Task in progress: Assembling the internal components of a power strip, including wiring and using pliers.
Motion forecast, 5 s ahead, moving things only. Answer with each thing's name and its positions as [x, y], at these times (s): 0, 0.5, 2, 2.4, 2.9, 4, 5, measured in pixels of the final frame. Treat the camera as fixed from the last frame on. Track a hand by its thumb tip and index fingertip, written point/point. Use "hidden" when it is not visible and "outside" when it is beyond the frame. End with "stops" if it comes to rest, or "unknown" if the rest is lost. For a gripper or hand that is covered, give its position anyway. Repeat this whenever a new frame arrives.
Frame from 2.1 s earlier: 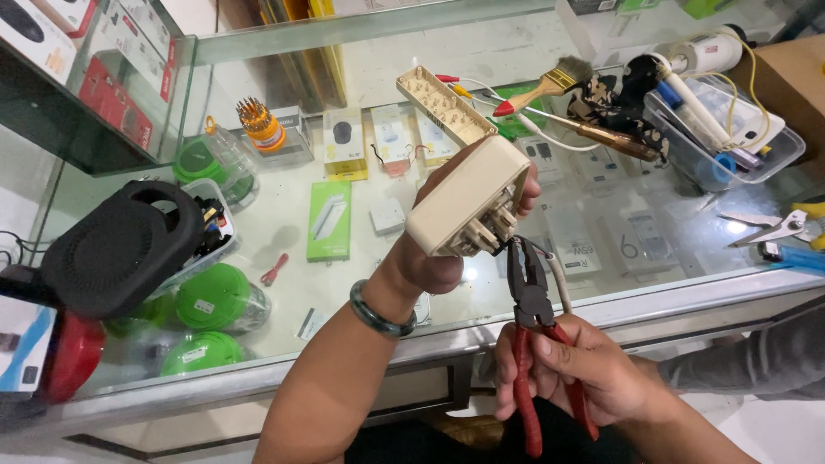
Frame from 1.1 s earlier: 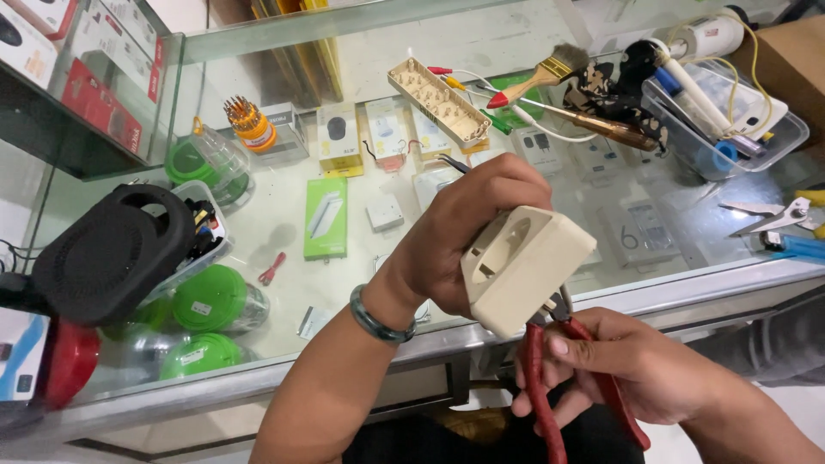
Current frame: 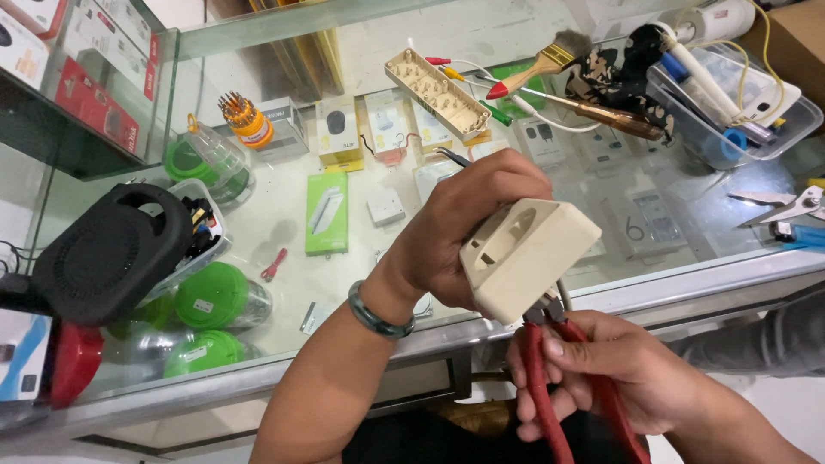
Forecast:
cream power strip housing: [528, 258] [511, 248] [528, 263] [529, 266] [527, 269] [520, 265] [459, 185]
red-handled pliers: [554, 335] [553, 326] [562, 331] [560, 334] [562, 332] [523, 355] [548, 240]
white power cable: [565, 294] [564, 282] hidden [571, 293] hidden [574, 294] [580, 336]
left hand: [498, 308]/[546, 211] [509, 267]/[542, 203] [497, 308]/[549, 221] [516, 284]/[549, 220] [521, 277]/[549, 216] [542, 278]/[548, 211] [437, 255]/[519, 170]
right hand: [546, 344]/[553, 375] [548, 344]/[525, 380] [559, 349]/[542, 385] [548, 343]/[539, 380] [551, 338]/[548, 371] [511, 350]/[514, 389] [532, 245]/[531, 250]

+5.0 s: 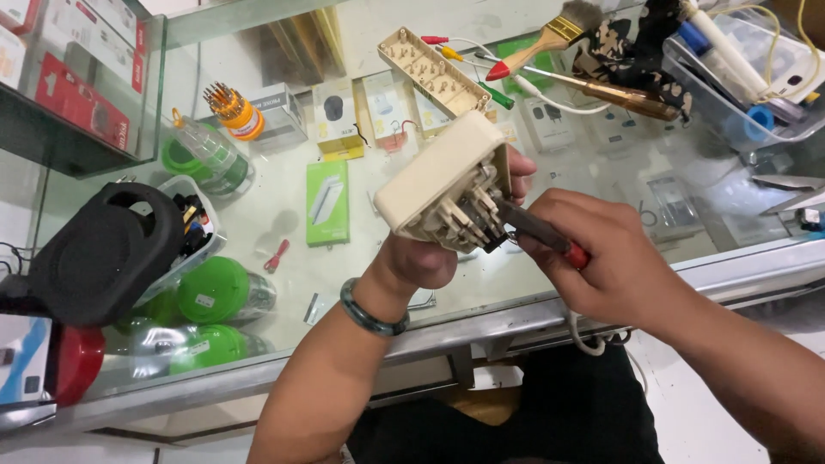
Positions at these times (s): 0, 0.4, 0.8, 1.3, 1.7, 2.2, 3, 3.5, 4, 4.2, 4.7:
cream power strip housing: [446, 183] [445, 151] [510, 261] [402, 159] [425, 131] [420, 129] [417, 137] [448, 139] [455, 140] [453, 138] [471, 162]
red-handled pliers: [548, 236] [574, 230] [572, 183] [552, 163] [550, 178] [522, 231] [660, 203] [665, 299] [619, 453] [604, 455] [566, 354]
white power cable: [580, 338] [586, 334] [572, 333] [565, 320] [570, 309] [567, 311] [557, 267] [566, 273] [571, 303] [566, 301] [579, 293]
left hand: [422, 260]/[513, 163] [424, 218]/[490, 131] [531, 242]/[530, 180] [374, 216]/[450, 128] [357, 100]/[473, 107] [366, 130]/[480, 115] [370, 142]/[459, 119] [390, 131]/[485, 126] [416, 105]/[496, 122] [443, 112]/[494, 120] [498, 192]/[514, 168]
right hand: [530, 241]/[529, 246] [534, 217]/[538, 231] [514, 217]/[539, 217] [506, 182]/[508, 193] [509, 195]/[512, 206] [541, 218]/[514, 206] [613, 200]/[613, 190] [639, 307]/[587, 311] [585, 459]/outside [569, 455]/[552, 458] [547, 385]/[542, 379]

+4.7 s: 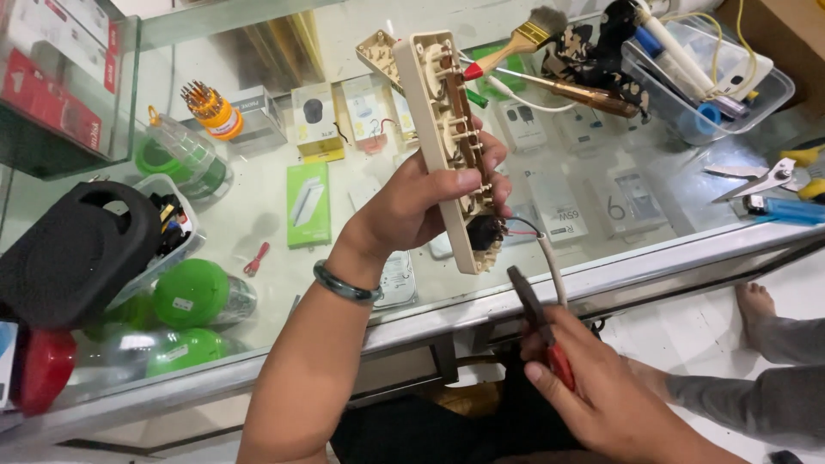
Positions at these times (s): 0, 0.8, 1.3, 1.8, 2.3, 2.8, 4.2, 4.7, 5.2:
cream power strip housing: [451, 148] [451, 147] [454, 146] [460, 149] [455, 159] [450, 184] [442, 144] [454, 139] [461, 147]
red-handled pliers: [545, 335] [544, 291] [556, 292] [574, 300] [586, 308] [600, 314] [605, 239] [583, 253] [620, 300]
white power cable: [554, 268] [562, 258] [571, 258] [577, 255] [572, 245] hidden [565, 286] [582, 294] [573, 273]
left hand: [477, 176]/[492, 154] [476, 163]/[486, 129] [488, 164]/[506, 154] [508, 191]/[521, 180] [464, 244]/[510, 149] [454, 282]/[529, 193] [413, 142]/[491, 174] [441, 145]/[498, 171] [430, 156]/[501, 189]
right hand: [528, 365]/[524, 361] [535, 328]/[543, 347] [547, 332]/[547, 355] [568, 328]/[558, 354] [587, 319]/[598, 379] [608, 327]/[606, 380] [618, 245]/[662, 257] [599, 243]/[616, 241] [618, 335]/[588, 338]

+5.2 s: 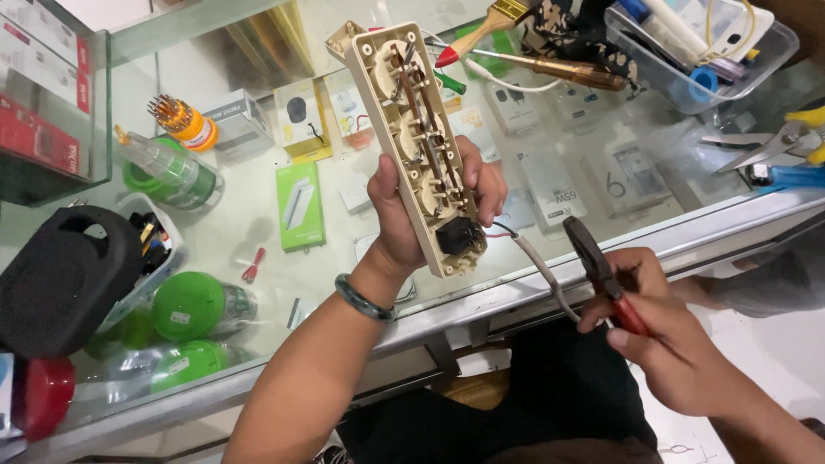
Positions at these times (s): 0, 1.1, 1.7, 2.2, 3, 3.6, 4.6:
cream power strip housing: [419, 148] [446, 147] [471, 106] [470, 124] [458, 116] [407, 109] [392, 108]
red-handled pliers: [611, 290] [561, 256] [523, 204] [523, 207] [591, 204] [578, 389] hidden
white power cable: [547, 273] hidden hidden hidden [527, 280] [536, 283] [528, 284]
left hand: [385, 161]/[467, 188] [414, 139]/[517, 165] [422, 135]/[504, 152] [427, 131]/[438, 194] [401, 113]/[487, 132] [389, 122]/[459, 94] [353, 95]/[437, 106]
right hand: [610, 328]/[580, 331] [508, 248]/[520, 222] [499, 218]/[545, 246] [508, 226]/[541, 245] [567, 231]/[588, 233] [579, 418]/[579, 425] unknown

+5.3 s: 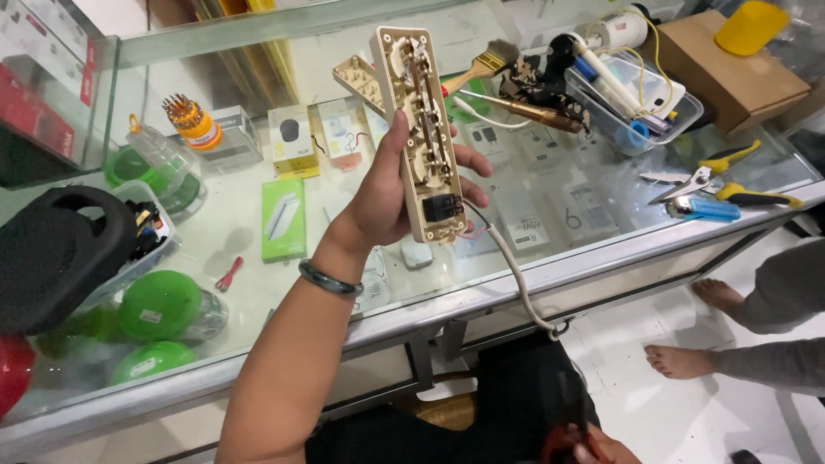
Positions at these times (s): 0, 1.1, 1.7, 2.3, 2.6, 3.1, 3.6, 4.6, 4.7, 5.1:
cream power strip housing: [420, 131] [418, 130] [438, 165] [432, 163] [436, 165] [445, 175] [453, 182] [452, 190] [455, 195] [455, 198]
red-handled pliers: [576, 425] [501, 194] [503, 190] [512, 179] [577, 204] [550, 326] [535, 343] [544, 351] [548, 354] [559, 354]
white power cable: [518, 277] [525, 305] [541, 293] [532, 292] [529, 266] [535, 246] [548, 268] [549, 269] stops
left hand: [401, 115]/[459, 142] [404, 138]/[462, 132] [402, 145]/[482, 173] [401, 147]/[471, 170] [417, 151]/[472, 177] [438, 183]/[481, 188] [455, 217]/[492, 201] [451, 229]/[492, 212] [452, 231]/[494, 215] [457, 241]/[499, 220]
right hand: [566, 438]/[550, 424] [480, 228]/[477, 243] [483, 231]/[487, 250] [477, 228]/[481, 240] [554, 231]/[530, 238] [579, 345]/[575, 374] [566, 356]/[581, 391] [572, 351]/[562, 424] [576, 354]/[555, 416] [593, 357]/[575, 421]

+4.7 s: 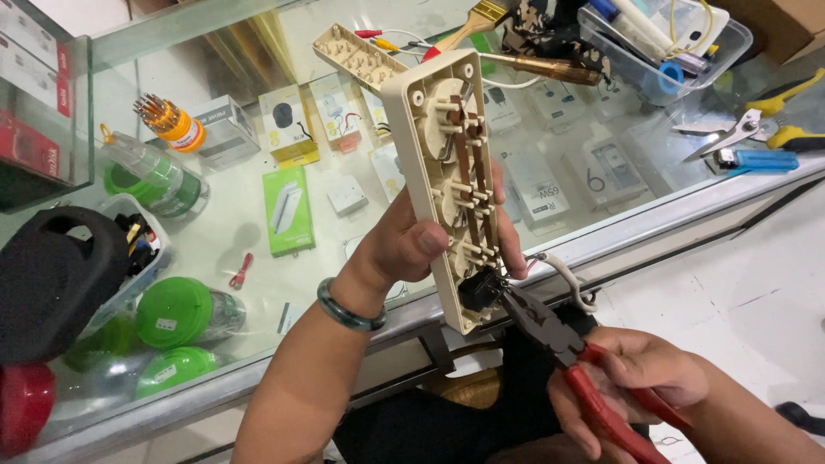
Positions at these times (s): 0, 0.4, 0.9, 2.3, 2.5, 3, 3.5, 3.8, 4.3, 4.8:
cream power strip housing: [449, 189] [449, 194] [452, 193] [315, 120] [265, 104] [300, 112] [315, 107] [304, 112] [299, 116] [287, 114]
red-handled pliers: [572, 354] [586, 357] [582, 348] [515, 177] [453, 148] [468, 129] [462, 161] [451, 172] [453, 172] [443, 165]
white power cable: [569, 276] [570, 281] [569, 277] [512, 261] [469, 250] [457, 230] [463, 227] [465, 238] [458, 248] [462, 246]
left hand: [446, 238]/[498, 207] [453, 250]/[505, 213] [461, 256]/[507, 213] [334, 171]/[374, 134] [285, 154]/[321, 111] [317, 151]/[346, 120] [339, 138]/[379, 144] [324, 144]/[357, 122] [312, 143]/[354, 120] [294, 142]/[334, 114]
right hand: [606, 355]/[584, 423] [626, 362]/[607, 432] [612, 351]/[616, 419] [533, 191]/[633, 204] [462, 154]/[537, 145] [483, 133]/[570, 135] [475, 180]/[561, 183] [500, 191]/[549, 204] [495, 175]/[554, 205] [491, 155]/[535, 164]

